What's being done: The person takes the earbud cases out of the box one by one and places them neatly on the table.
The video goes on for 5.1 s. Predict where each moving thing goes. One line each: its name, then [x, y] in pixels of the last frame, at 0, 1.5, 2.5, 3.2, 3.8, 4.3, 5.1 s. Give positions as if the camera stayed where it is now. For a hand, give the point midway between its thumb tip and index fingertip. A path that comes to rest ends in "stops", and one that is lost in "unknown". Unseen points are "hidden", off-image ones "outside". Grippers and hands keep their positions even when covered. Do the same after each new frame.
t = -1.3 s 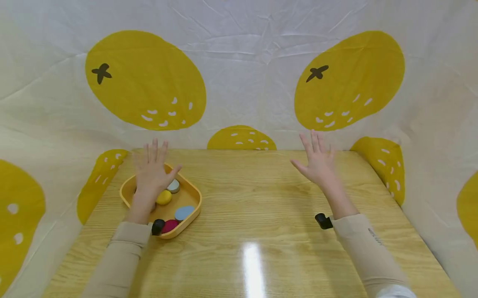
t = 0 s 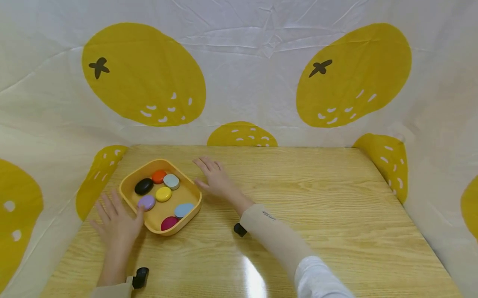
orange plastic box: [161, 197] [163, 196] [209, 191] [235, 200] [245, 208] stops
yellow earbud case: [163, 194] [165, 193] [210, 187] [236, 195] [246, 204] stops
lavender earbud case: [146, 202] [148, 202] [194, 189] [220, 192] [229, 199] stops
light blue oval earbud case: [184, 210] [185, 210] [220, 213] [241, 225] [250, 237] stops
magenta earbud case: [170, 223] [171, 223] [202, 218] [221, 227] [230, 237] stops
pale gray earbud case: [171, 181] [173, 180] [222, 179] [249, 189] [259, 198] stops
red-orange earbud case: [159, 176] [162, 175] [214, 169] [243, 177] [253, 184] stops
black earbud case: [144, 186] [146, 184] [199, 172] [229, 177] [237, 184] stops
left hand: [123, 199] [132, 210] [179, 192] [208, 194] [217, 202] stops
right hand: [191, 170] [183, 178] [231, 183] [259, 198] [271, 208] [271, 211] [270, 201]

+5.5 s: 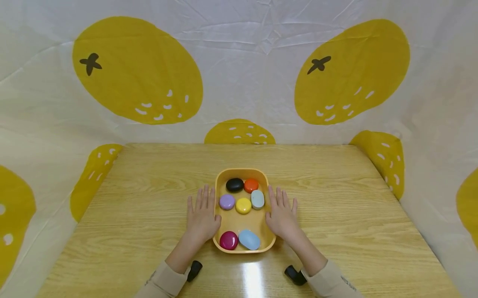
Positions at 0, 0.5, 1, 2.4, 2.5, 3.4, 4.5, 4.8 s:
yellow earbud case: [243, 205] [243, 205] [243, 205] [244, 199] [248, 192] [282, 185] stops
right hand: [268, 200] [264, 193] [239, 201] [240, 199] [244, 193] [277, 186] [261, 176] [238, 188]

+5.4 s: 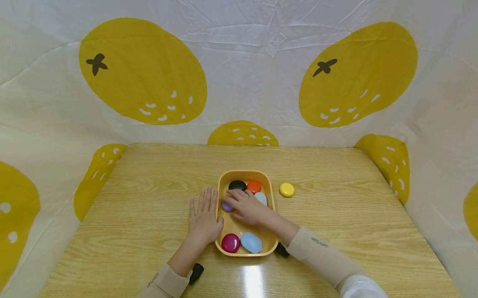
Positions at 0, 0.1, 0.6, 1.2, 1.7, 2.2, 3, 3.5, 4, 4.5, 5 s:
lavender earbud case: [228, 204] [228, 204] [227, 205] [233, 200] [271, 180] [301, 183] [305, 190] stops
right hand: [225, 208] [224, 209] [224, 210] [230, 202] [268, 182] [299, 183] [303, 189] [299, 183] [262, 199] [248, 243] [247, 249]

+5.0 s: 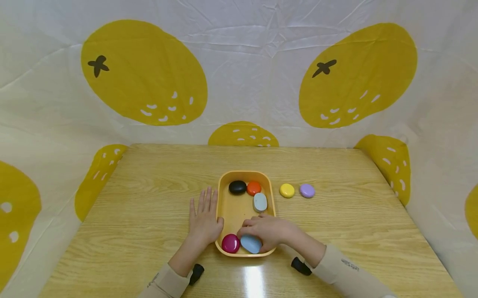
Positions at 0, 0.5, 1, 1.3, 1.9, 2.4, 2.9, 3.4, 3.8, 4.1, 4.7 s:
light blue oval earbud case: [251, 243] [251, 243] [268, 203] [299, 187] [327, 187] stops
right hand: [247, 249] [247, 248] [265, 208] [296, 190] [326, 188] [326, 192] [325, 189] [284, 187] [251, 219] [235, 244] [227, 252]

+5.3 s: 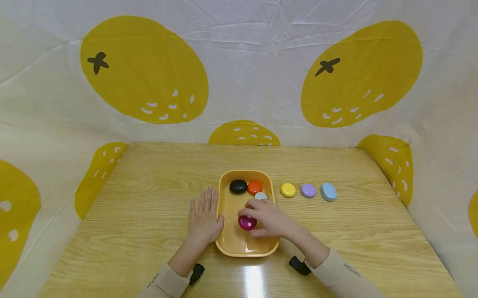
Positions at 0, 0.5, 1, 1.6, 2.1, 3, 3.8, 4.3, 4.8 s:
magenta earbud case: [247, 221] [285, 197] [291, 207] stops
pale gray earbud case: [261, 197] [261, 197] [261, 197] [261, 197] [261, 197] [259, 204] [261, 200] [295, 192] [311, 205]
right hand: [243, 227] [281, 200] [287, 208] [289, 207] [267, 194] [253, 208] [258, 203] [291, 197] [308, 210]

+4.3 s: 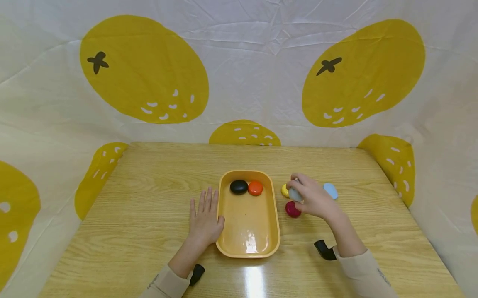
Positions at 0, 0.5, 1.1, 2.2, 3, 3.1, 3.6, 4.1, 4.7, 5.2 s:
pale gray earbud case: [296, 193] [312, 206] stops
red-orange earbud case: [255, 188] [255, 188] [255, 188] [255, 188] [252, 189] [252, 188] [252, 189] [253, 189] [303, 186] [331, 200]
right hand: [291, 198] [309, 211] [311, 215] [262, 184] [249, 189] [249, 189] [249, 191] [248, 192] [299, 187] [330, 201]

